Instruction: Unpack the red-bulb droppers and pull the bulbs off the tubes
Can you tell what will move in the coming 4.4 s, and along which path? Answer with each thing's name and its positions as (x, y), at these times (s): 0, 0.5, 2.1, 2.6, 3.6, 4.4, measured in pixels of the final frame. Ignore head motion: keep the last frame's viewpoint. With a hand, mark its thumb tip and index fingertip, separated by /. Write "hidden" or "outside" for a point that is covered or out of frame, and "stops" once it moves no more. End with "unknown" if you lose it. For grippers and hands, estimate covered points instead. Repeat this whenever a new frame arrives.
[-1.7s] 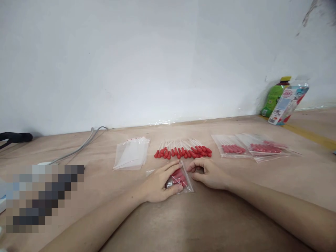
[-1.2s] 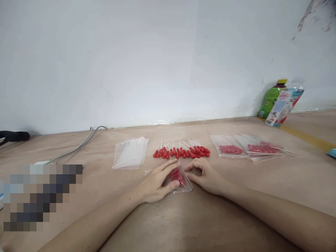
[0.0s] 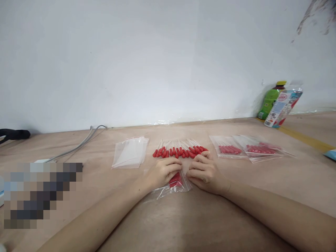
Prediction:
clear zip bag: (169, 185) (169, 185) (169, 184) (169, 182) (171, 174) (172, 174)
left hand: (179, 169)/(184, 171) (181, 169)/(184, 171) (177, 169)/(180, 173) (175, 168)/(182, 167) (168, 184)/(172, 163) (169, 182)/(172, 164)

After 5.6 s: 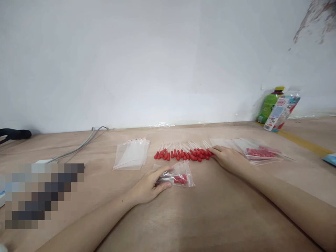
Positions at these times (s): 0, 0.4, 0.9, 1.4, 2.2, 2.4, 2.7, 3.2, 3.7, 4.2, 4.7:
clear zip bag: (175, 175) (175, 176) (173, 176) (174, 176) (174, 177) (173, 177) (174, 179) (172, 182) (138, 142) (135, 150) (133, 151)
clear zip bag: (227, 143) (227, 143) (227, 143) (227, 143) (227, 143) (227, 143) (227, 143) (228, 149) (229, 148) (227, 151) (219, 158)
bunch of red-bulb droppers: (177, 179) (177, 179) (178, 179) (184, 174) (172, 149) (171, 150) (172, 151) (172, 151) (172, 151) (172, 151) hidden
left hand: (170, 184)/(174, 168) (170, 184)/(174, 168) (170, 181)/(174, 165) (170, 182)/(174, 165) (170, 184)/(170, 171) (169, 185)/(171, 169) (170, 188)/(171, 169) (163, 172)/(160, 172) (129, 145)/(133, 143) (125, 152)/(124, 149) (149, 156)/(148, 150)
right hand: (215, 154)/(209, 153) (207, 154)/(205, 153) (183, 185)/(181, 180) (189, 176)/(188, 174) (172, 147)/(167, 145) (171, 153)/(166, 146) (196, 151)/(196, 151) (231, 158)/(227, 155) (233, 150)/(231, 150) unknown

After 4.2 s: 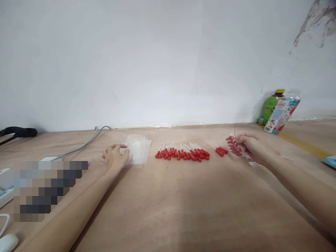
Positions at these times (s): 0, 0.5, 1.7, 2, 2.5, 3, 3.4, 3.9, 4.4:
clear zip bag: (225, 151) (216, 155) (175, 194) (175, 192) (174, 192) (175, 188) (176, 178) stops
left hand: (127, 150)/(126, 148) (150, 155)/(149, 149) (182, 183)/(189, 184) (184, 182)/(190, 184) (182, 181)/(187, 184) (180, 178)/(180, 182) (174, 168)/(181, 168) (174, 187)/(178, 167) (173, 185)/(175, 164)

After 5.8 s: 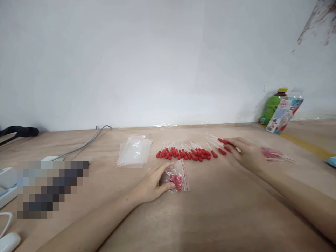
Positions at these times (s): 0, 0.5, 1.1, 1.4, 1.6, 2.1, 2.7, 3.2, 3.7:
bunch of red-bulb droppers: (219, 140) (217, 148) (216, 151) (216, 151) (216, 151) (216, 151) (216, 151) (216, 151) hidden
bunch of red-bulb droppers: (175, 182) (175, 181) (175, 181) (176, 180) (176, 178) (179, 178) (183, 176) (230, 137) (219, 148)
left hand: (174, 184)/(175, 163) (174, 184)/(175, 163) (172, 185)/(174, 164) (172, 183)/(174, 165) (173, 186)/(175, 166) (173, 192)/(175, 167) (174, 193)/(177, 168) (174, 194)/(179, 171) (174, 194)/(179, 172)
right hand: (229, 146)/(221, 140) (213, 157)/(212, 152) (179, 185)/(177, 181) (180, 191)/(180, 182) (183, 185)/(182, 178) (183, 183)/(184, 178) (187, 178)/(188, 173) (230, 141)/(229, 135) (219, 153)/(212, 147)

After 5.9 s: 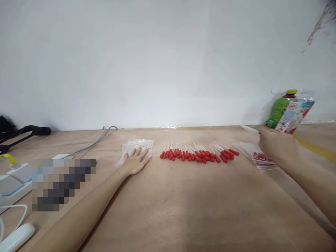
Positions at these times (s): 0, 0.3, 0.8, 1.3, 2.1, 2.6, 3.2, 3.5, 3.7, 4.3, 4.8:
clear zip bag: (255, 133) (189, 161) (185, 183) (182, 187) (177, 190) (177, 187) (183, 186) (180, 182) (180, 183) (182, 187) (181, 186)
bunch of red-bulb droppers: hidden hidden hidden hidden hidden hidden hidden hidden (182, 182) (190, 181) (214, 153)
left hand: (151, 157)/(148, 150) (146, 153)/(145, 147) (186, 187)/(192, 178) (186, 184)/(188, 181) (185, 178)/(190, 181) (182, 176)/(185, 181) (178, 193)/(180, 170) (178, 196)/(178, 169) (177, 195)/(178, 172) stops
right hand: (260, 135)/(253, 137) (211, 171)/(197, 164) (205, 189)/(198, 177) (198, 185)/(192, 179) (195, 183)/(195, 187) (197, 181)/(196, 187) (190, 181)/(186, 187) (185, 187)/(183, 180) (185, 191)/(185, 183) (193, 183)/(189, 183) (218, 149)/(214, 149)

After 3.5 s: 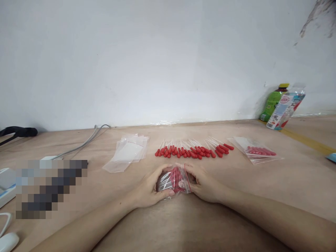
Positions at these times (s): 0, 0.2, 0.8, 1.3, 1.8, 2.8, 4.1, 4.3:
bunch of red-bulb droppers: hidden (176, 180) (185, 178) (209, 149) (214, 146) (216, 148) stops
bunch of red-bulb droppers: hidden hidden (177, 189) (177, 187) (178, 186) (178, 186) (220, 136) (218, 140)
right hand: (181, 184)/(178, 178) (180, 188)/(180, 180) (188, 179)/(184, 180) (213, 144)/(209, 145) (217, 149)/(210, 146) (182, 195)/(182, 188) (221, 138)/(220, 134) (220, 142)/(216, 138)

